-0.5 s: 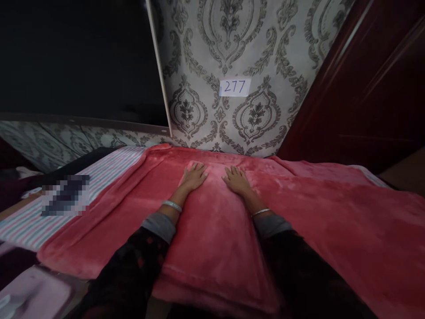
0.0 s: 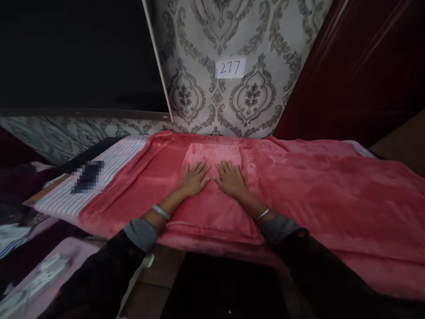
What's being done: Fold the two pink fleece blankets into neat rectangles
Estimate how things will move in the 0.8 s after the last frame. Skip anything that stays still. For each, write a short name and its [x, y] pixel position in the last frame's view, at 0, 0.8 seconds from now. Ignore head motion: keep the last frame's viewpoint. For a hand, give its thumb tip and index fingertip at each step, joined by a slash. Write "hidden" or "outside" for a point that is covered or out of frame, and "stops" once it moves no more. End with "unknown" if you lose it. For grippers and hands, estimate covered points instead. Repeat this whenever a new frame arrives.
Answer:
left hand: [209, 176]/[210, 165] [210, 193]/[210, 176]
right hand: [214, 177]/[216, 165] [221, 193]/[223, 179]

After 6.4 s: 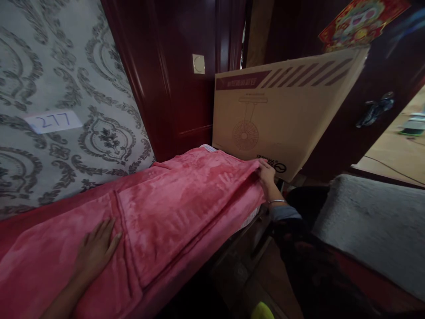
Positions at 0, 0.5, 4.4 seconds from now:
left hand: [116, 236]/[113, 221] [116, 235]/[112, 221] [140, 200]/[145, 200]
right hand: [256, 164]/[257, 164] [261, 175]/[259, 173] [218, 161]/[218, 162]

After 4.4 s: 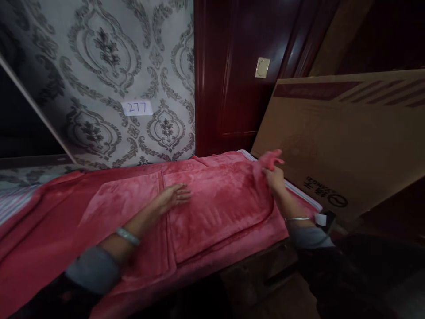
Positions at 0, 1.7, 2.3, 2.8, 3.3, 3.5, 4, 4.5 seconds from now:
pink fleece blanket: [186, 213] [182, 212] [181, 214] [179, 213] [182, 212] [181, 213] [182, 214] [176, 215]
left hand: [183, 185]/[186, 186] [185, 175]/[183, 174] unknown
right hand: [261, 169]/[261, 170] [217, 242]/[201, 227] [216, 230]/[208, 230] [212, 247]/[205, 237] [213, 247]/[204, 240] [214, 249]/[204, 240] [205, 173]/[204, 163] [204, 176]/[204, 172]

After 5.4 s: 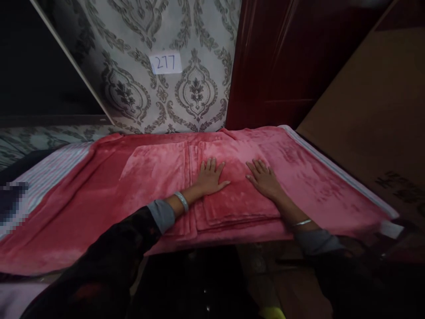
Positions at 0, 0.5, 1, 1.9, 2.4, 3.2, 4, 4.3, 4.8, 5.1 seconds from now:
left hand: [230, 182]/[223, 163] [234, 191]/[231, 170] [228, 225]/[234, 207] [217, 221]/[224, 214] [228, 220]/[223, 197] [175, 210]/[173, 190] [114, 209]/[111, 199] [113, 209]/[109, 203] [110, 218]/[106, 205] [113, 228]/[106, 209]
right hand: [247, 174]/[246, 163] [247, 173]/[247, 162] [247, 198]/[243, 187] [257, 209]/[247, 199] [236, 206]/[235, 189] [230, 202]/[230, 183] [179, 235]/[173, 213] [180, 239]/[173, 218] [145, 227]/[138, 208] [118, 201]/[118, 186]

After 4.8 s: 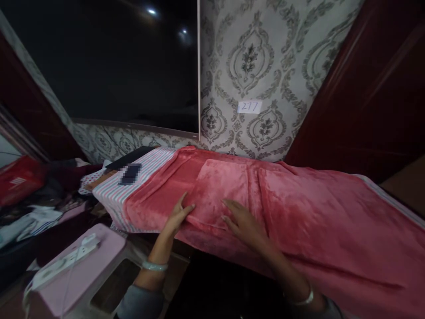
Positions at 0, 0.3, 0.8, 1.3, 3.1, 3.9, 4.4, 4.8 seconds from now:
pink fleece blanket: [262, 208] [258, 207] [252, 195] [257, 203] hidden [307, 210] [255, 207] [243, 206]
left hand: [195, 200]/[187, 191] [196, 208]/[186, 194] [197, 214]/[189, 197] [196, 211]/[189, 195] [191, 198]/[186, 193] [290, 229]/[279, 213] unknown
right hand: [224, 216]/[218, 200] [201, 191]/[200, 180] [196, 192]/[199, 179] [195, 190]/[198, 185] unknown

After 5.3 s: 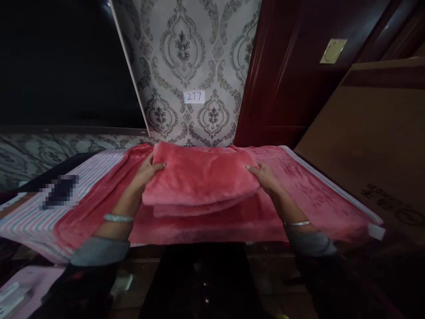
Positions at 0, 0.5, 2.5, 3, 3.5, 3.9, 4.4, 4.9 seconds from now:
pink fleece blanket: [203, 177] [202, 191] [205, 192] stops
left hand: [165, 165]/[162, 155] [158, 194]/[154, 190] [162, 195]/[160, 198] [162, 196]/[160, 203] [162, 196]/[161, 202] [160, 201]/[158, 204] [160, 203]/[160, 204] [156, 212]/[152, 216]
right hand: [243, 166]/[241, 164] [254, 205]/[250, 204] [238, 170]/[242, 175] unknown

